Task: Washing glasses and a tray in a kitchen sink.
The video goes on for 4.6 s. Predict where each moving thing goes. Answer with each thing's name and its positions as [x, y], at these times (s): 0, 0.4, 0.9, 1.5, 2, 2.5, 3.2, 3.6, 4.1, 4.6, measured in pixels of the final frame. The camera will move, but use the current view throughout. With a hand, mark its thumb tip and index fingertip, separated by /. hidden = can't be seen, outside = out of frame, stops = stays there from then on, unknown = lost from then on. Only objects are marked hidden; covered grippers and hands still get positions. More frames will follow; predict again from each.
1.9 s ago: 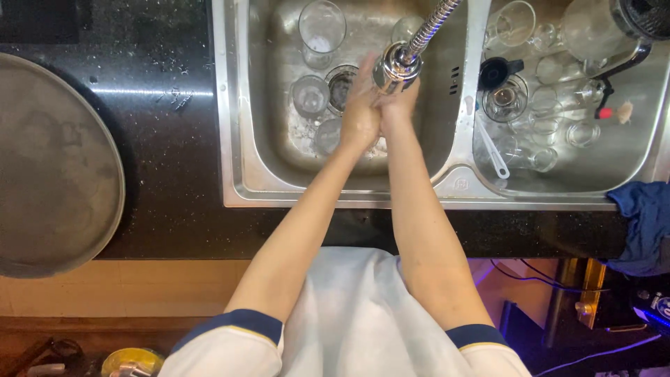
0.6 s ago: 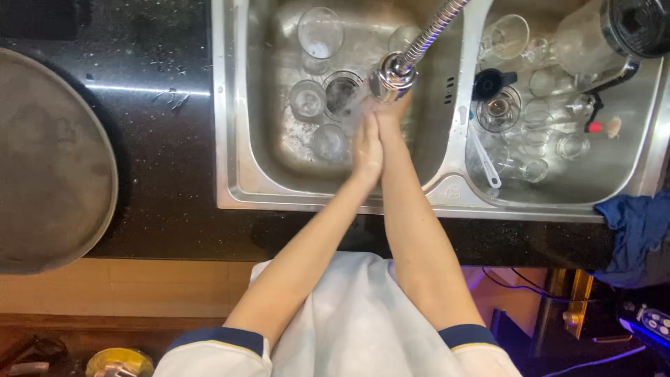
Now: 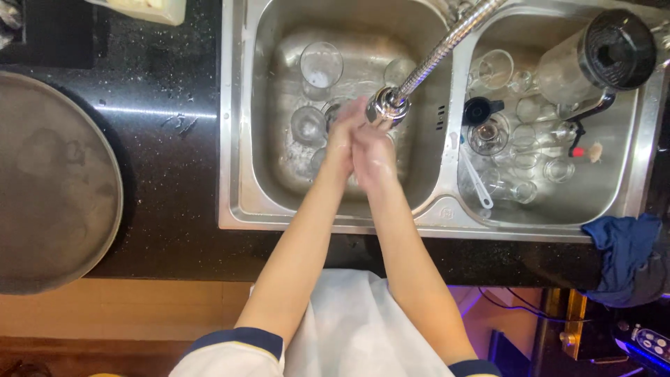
short clear faceted glass: hidden hidden [380, 153] [380, 153] [366, 161] [360, 139] [371, 136] [370, 140] hidden hidden
left hand: [362, 114]/[370, 104] [384, 119]/[399, 121] [379, 127]/[378, 107] [365, 136]/[365, 112] [332, 149]/[335, 137] [343, 123]/[346, 128] [365, 121]/[368, 118] [374, 118]/[356, 125] [392, 128]/[384, 123] [396, 134]/[371, 110]
right hand: [359, 133]/[364, 124] [383, 103]/[372, 94] [440, 28]/[451, 19] [454, 9]/outside [362, 157]/[381, 134] [371, 130]/[361, 134] [357, 150]/[378, 119] [355, 149]/[375, 112] [361, 139]/[379, 120] [360, 141]/[381, 124]

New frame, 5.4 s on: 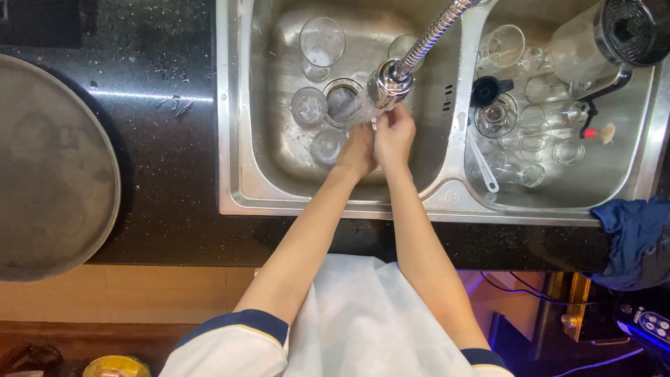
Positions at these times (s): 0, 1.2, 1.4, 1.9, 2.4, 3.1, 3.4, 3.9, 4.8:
short clear faceted glass: [368, 134] hidden hidden hidden hidden [375, 163] stops
left hand: [374, 155]/[370, 124] [376, 108]/[367, 82] [375, 105]/[364, 79] [382, 95]/[374, 70] [338, 107]/[360, 103] [364, 116]/[364, 112] [367, 125]/[363, 122] [361, 146]/[359, 129] [167, 176]/[165, 168]
right hand: [380, 114]/[382, 108] [360, 96]/[349, 94] [383, 87]/[365, 77] [349, 103]/[359, 92] [348, 106]/[354, 100] outside [378, 109]/[386, 97] [374, 132]/[387, 113] [176, 163]/[172, 153]

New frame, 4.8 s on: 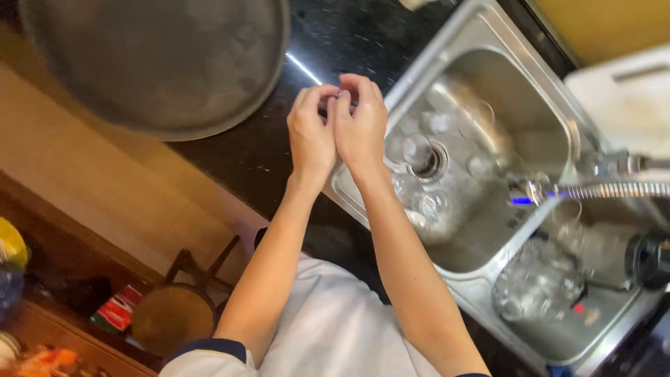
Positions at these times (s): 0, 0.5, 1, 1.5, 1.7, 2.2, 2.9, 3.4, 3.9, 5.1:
round dark serving tray: [157, 37] [184, 42] [222, 53] [330, 103] [377, 104] [478, 147] [465, 137] [462, 141] [468, 134] [483, 112]
chrome flexible faucet spray head: [527, 192] [527, 192] [527, 192] [527, 192] [527, 192] [527, 192] [527, 192] [586, 135] [544, 73] [533, 163]
faucet lever handle: [599, 162] [599, 162] [599, 162] [599, 162] [599, 162] [599, 162] [639, 108] [648, 110] stops
left hand: [334, 98]/[335, 90] [244, 98]/[242, 88] [281, 98]/[283, 86] [415, 175]/[421, 166] [455, 193]/[462, 184] [428, 124]/[408, 108] [406, 113]/[406, 119] [406, 114]/[406, 118] [427, 103]/[419, 105] [467, 97]/[451, 73]
right hand: [345, 92]/[345, 81] [261, 85]/[291, 56] [311, 92]/[308, 102] [425, 168]/[413, 174] [454, 186]/[443, 192] [526, 231]/[522, 234] [591, 134]/[646, 105] [521, 135]/[554, 103] [514, 66]/[539, 46] [617, 149]/[609, 125]

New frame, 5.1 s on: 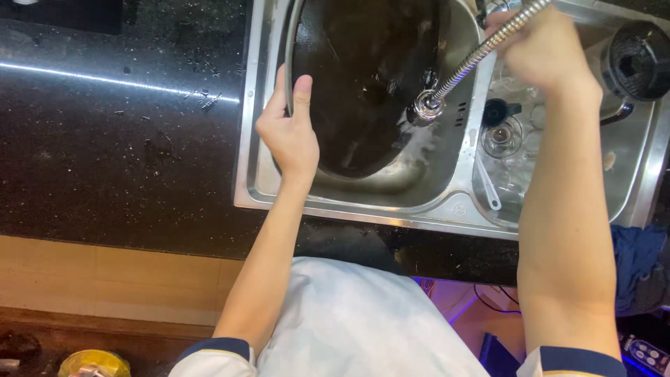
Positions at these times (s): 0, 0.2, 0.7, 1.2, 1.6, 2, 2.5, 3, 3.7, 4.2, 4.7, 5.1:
round dark serving tray: [363, 75] [363, 73] [333, 94] [391, 94] [285, 115] [176, 140] [130, 129] [46, 149] [129, 135] stops
short clear faceted glass: hidden hidden [384, 149] [384, 149] [384, 149] [384, 149] [384, 149] [384, 149] [416, 150] [398, 149] [417, 145] [385, 127]
chrome flexible faucet spray head: [426, 107] [426, 107] [426, 107] [426, 107] [426, 107] [426, 107] [426, 107] [426, 107] [426, 107] [426, 107] [440, 125] [432, 120]
faucet lever handle: [482, 10] [482, 10] [491, 10] outside outside outside outside outside hidden hidden hidden hidden
left hand: [308, 79]/[290, 61] [305, 85]/[280, 61] [302, 118]/[277, 82] [357, 167]/[373, 125] [241, 174]/[181, 130] [132, 210]/[101, 190] [139, 186]/[71, 186] [182, 147]/[171, 131] [415, 160]/[412, 134] [393, 167]/[393, 131] [425, 166]/[409, 124] [407, 138]/[397, 135]
right hand: [502, 53]/[485, 34] [533, 19]/[528, 4] outside [424, 129]/[412, 133] [386, 163]/[377, 155] [315, 146]/[307, 145] [262, 139]/[263, 143] [206, 145]/[204, 108] [507, 97]/[508, 93] [481, 25]/[482, 30] [464, 90]/[428, 106] [427, 102]/[419, 92]

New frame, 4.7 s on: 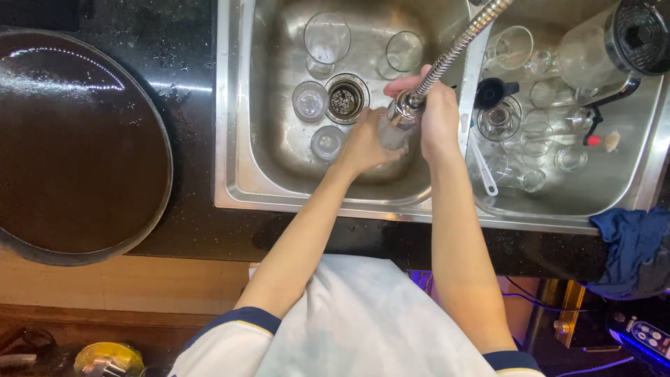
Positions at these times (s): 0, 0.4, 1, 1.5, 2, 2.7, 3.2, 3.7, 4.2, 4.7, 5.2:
short clear faceted glass: [392, 131] [360, 112] [380, 136] [381, 121] [371, 126] [370, 122] [383, 128] [375, 135] [395, 129] [388, 129] [376, 140]
left hand: [401, 152]/[382, 108] [383, 123]/[376, 120] [387, 127]/[372, 125] [359, 100]/[392, 118] [344, 104]/[366, 113] [341, 108]/[359, 111] [372, 111]/[383, 112] [366, 128]/[366, 122] [390, 124]/[385, 114] [400, 126]/[400, 124] [373, 125]/[369, 123]
right hand: [430, 67]/[394, 87] [402, 82]/[394, 71] [388, 112]/[386, 104] [378, 131]/[393, 106] [393, 122]/[391, 105] [387, 126]/[382, 123] [363, 146]/[391, 106] [365, 148]/[381, 116] [377, 126]/[403, 109] [381, 124]/[399, 116] [366, 160]/[380, 123]

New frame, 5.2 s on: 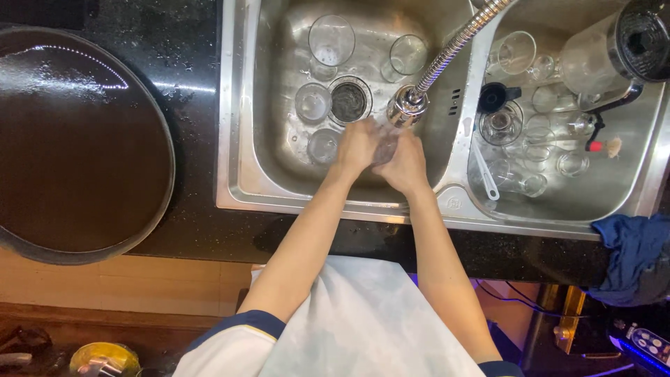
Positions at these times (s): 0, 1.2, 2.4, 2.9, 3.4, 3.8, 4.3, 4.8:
short clear faceted glass: [384, 146] [430, 158] [378, 119] [389, 123] [381, 135] [383, 138] [386, 129] [386, 129]
left hand: [382, 130]/[377, 129] [393, 120]/[404, 126] [352, 99]/[368, 99] [371, 113]/[377, 108] [378, 104]/[377, 106] [384, 105]/[369, 124] [367, 101]/[372, 100] [376, 103]/[381, 104]
right hand: [374, 166]/[389, 129] [420, 166]/[431, 140] [393, 127]/[394, 113] [412, 114]/[401, 103] [377, 132]/[366, 125] [399, 119]/[388, 121] [408, 113]/[384, 112] [411, 111]/[394, 105]

